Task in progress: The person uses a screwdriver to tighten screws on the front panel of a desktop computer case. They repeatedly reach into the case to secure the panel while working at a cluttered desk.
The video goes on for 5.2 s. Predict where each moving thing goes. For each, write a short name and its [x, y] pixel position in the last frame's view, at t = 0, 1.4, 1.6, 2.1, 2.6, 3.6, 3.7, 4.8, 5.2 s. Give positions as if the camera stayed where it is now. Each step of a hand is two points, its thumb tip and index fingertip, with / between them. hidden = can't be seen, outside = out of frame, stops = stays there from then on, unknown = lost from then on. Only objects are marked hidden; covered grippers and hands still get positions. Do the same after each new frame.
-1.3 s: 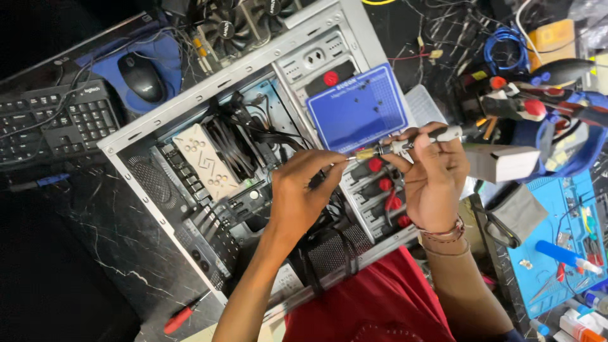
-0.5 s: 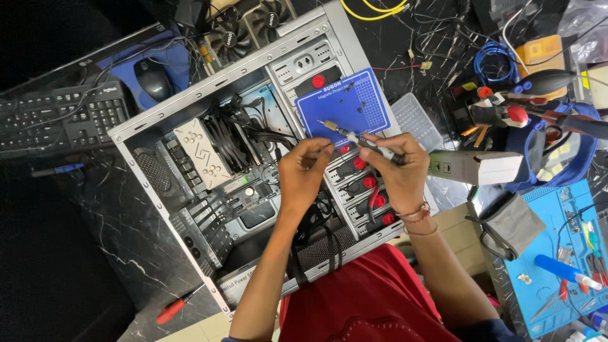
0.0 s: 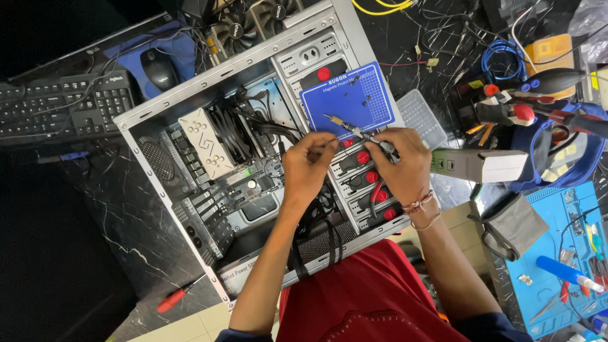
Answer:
slim silver and black precision screwdriver: [362, 135] [341, 132] stops
long red-handled screwdriver: [182, 291] [182, 291] [182, 291] [151, 296] [169, 301] [269, 233] [279, 223] [336, 182] [344, 181]
tiny screw: [336, 140] [302, 243] [217, 300] [143, 318] [160, 327] [187, 244] [193, 236] [218, 191] [225, 186]
left hand: [332, 143]/[333, 136] [299, 245]/[296, 236] [220, 300]/[213, 292] [145, 327]/[149, 317] [161, 331]/[166, 323] [180, 250]/[182, 242] [185, 242]/[187, 233] [212, 195]/[211, 185] [214, 193]/[216, 181]
right hand: [369, 141]/[376, 139] [307, 252]/[303, 251] [223, 311]/[217, 312] [161, 315]/[159, 302] [162, 322]/[167, 307] [238, 273]/[231, 261] [250, 260]/[243, 250] [319, 191]/[309, 190] [328, 183]/[317, 185]

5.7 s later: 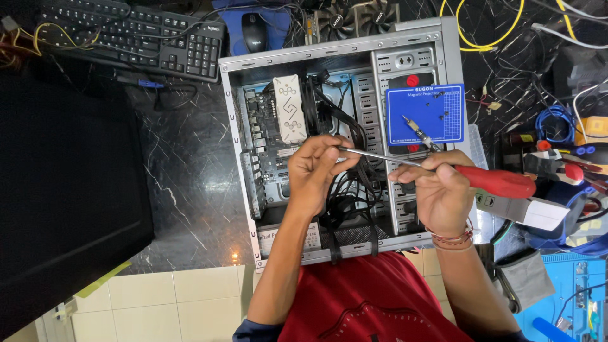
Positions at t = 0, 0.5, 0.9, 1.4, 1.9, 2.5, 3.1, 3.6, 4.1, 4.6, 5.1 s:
long red-handled screwdriver: [445, 172] [454, 162] [425, 92] [399, 56] [388, 52] [381, 57] [366, 71] [357, 88] [355, 93] [354, 92] [353, 89]
tiny screw: [339, 148] [350, 133] [350, 72] [340, 43] hidden hidden hidden hidden hidden hidden hidden
left hand: [334, 149]/[338, 141] [325, 133]/[334, 122] [335, 124]/[333, 114] [328, 120]/[330, 85] [333, 120]/[337, 91] [329, 107]/[332, 76] [319, 100]/[321, 75] [322, 93]/[324, 72] [324, 90]/[324, 74] stops
right hand: [446, 166]/[429, 167] [451, 155]/[439, 156] [410, 85]/[402, 90] [382, 53]/[375, 62] [371, 43]/[366, 54] [362, 46]/[360, 54] [348, 61]/[348, 62] [342, 75]/[343, 76] [340, 82]/[339, 83] stops

